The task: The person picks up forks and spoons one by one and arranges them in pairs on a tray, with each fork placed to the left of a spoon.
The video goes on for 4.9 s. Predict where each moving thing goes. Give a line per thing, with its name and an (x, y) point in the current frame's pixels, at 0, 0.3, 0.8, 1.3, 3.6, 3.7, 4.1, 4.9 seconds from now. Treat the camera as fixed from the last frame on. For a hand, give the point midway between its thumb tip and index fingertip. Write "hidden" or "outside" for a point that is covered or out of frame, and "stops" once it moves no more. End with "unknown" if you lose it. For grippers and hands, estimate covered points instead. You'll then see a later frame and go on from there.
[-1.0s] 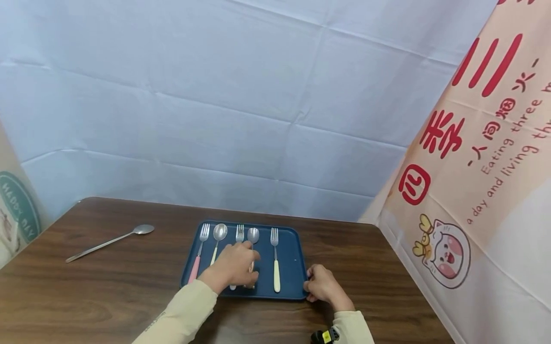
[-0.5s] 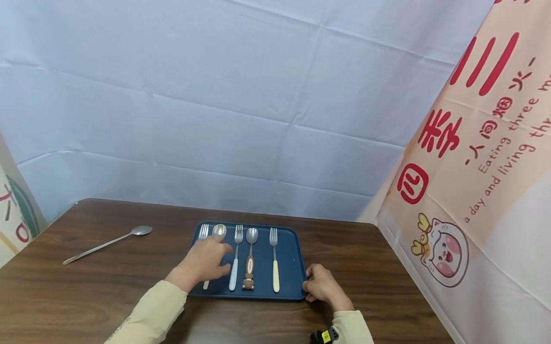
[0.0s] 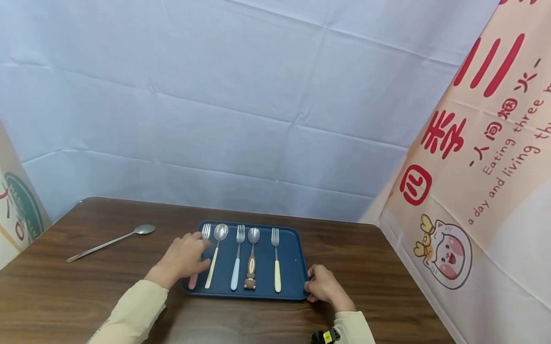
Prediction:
left hand: (216, 253) (203, 251) (178, 248) (155, 250) (120, 254) (120, 254) (120, 255) (118, 248)

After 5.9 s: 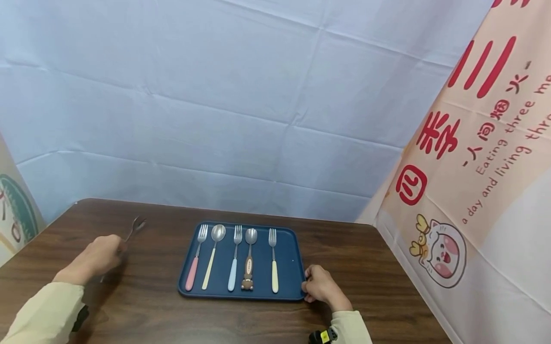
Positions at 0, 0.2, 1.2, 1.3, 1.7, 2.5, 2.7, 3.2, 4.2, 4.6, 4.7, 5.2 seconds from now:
long all-metal spoon: (121, 247) (128, 248) (156, 250) (159, 251) (172, 250) (194, 251) (200, 251) (214, 253) (247, 256) (255, 256) (257, 256) (271, 259)
left hand: (128, 255) (133, 259) (163, 259) (166, 260) (179, 257) (200, 255) (206, 255) (222, 256) (252, 261) (263, 261) (265, 261) (278, 263)

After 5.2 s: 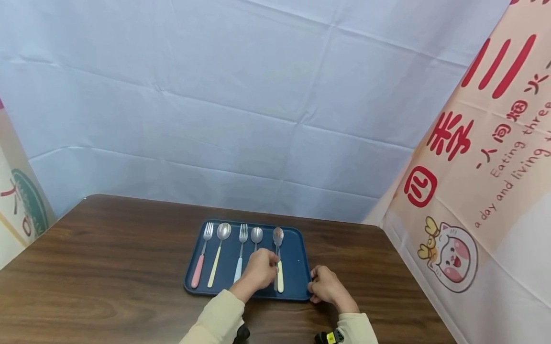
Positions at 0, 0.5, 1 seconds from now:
long all-metal spoon: (277, 259) (288, 264) hidden
left hand: (284, 263) (296, 267) unknown

